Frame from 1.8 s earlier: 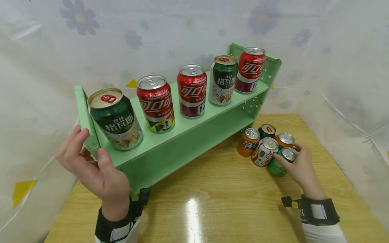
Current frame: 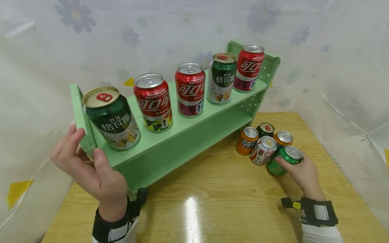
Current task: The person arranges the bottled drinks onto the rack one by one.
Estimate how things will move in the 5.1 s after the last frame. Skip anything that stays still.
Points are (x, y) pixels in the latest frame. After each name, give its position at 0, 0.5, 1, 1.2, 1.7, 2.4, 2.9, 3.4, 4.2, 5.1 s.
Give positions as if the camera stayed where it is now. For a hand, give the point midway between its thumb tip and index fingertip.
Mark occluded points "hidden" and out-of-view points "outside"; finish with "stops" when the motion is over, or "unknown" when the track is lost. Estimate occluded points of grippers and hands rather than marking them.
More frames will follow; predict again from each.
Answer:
green Sprite can: (284, 161) (296, 158) (286, 144) (277, 140) (246, 131) (217, 132) (209, 132) (206, 131) (205, 130) (202, 130)
right hand: (287, 156) (298, 151) (287, 137) (277, 133) (247, 123) (217, 125) (209, 124) (206, 123) stops

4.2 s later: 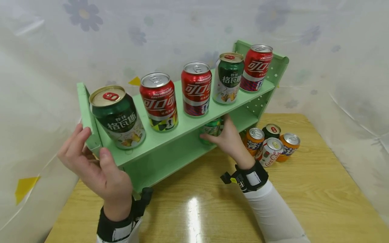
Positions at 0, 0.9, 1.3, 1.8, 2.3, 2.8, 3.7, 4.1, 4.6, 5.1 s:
green Sprite can: (210, 130) (208, 131) (206, 131) (202, 133) (192, 138) (181, 143) (160, 154) (156, 156) (154, 158) (153, 158)
right hand: (212, 123) (210, 124) (211, 125) (207, 128) (196, 134) (185, 139) (165, 148) (160, 150) (156, 151) (157, 151)

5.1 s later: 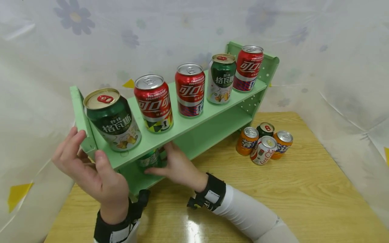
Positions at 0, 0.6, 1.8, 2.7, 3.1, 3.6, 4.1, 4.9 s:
orange Fanta can: (247, 141) (247, 141) (247, 141) (244, 142) (244, 142) (242, 142) (243, 139) (235, 130)
right hand: (153, 153) (199, 137) (244, 127) (247, 135) (246, 135) (243, 134) (243, 132) (237, 119)

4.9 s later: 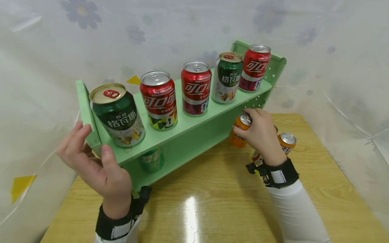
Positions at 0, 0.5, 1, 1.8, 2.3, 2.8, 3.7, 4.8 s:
orange Fanta can: (241, 130) (232, 128) (229, 126) (221, 123) (219, 123) (222, 119) stops
right hand: (241, 119) (232, 118) (227, 112) (218, 108) (218, 107) (224, 112) (223, 114) (224, 117)

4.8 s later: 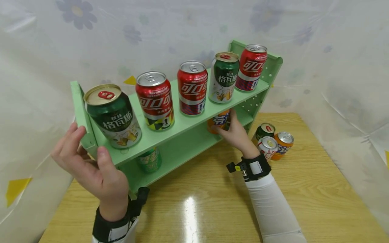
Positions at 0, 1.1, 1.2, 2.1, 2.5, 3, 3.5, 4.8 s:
orange Fanta can: (218, 121) (210, 125) (208, 126) (192, 134) (187, 137) (180, 141) (176, 143) (175, 144)
right hand: (221, 117) (213, 121) (212, 122) (195, 131) (188, 135) (182, 138) (178, 141) (208, 127)

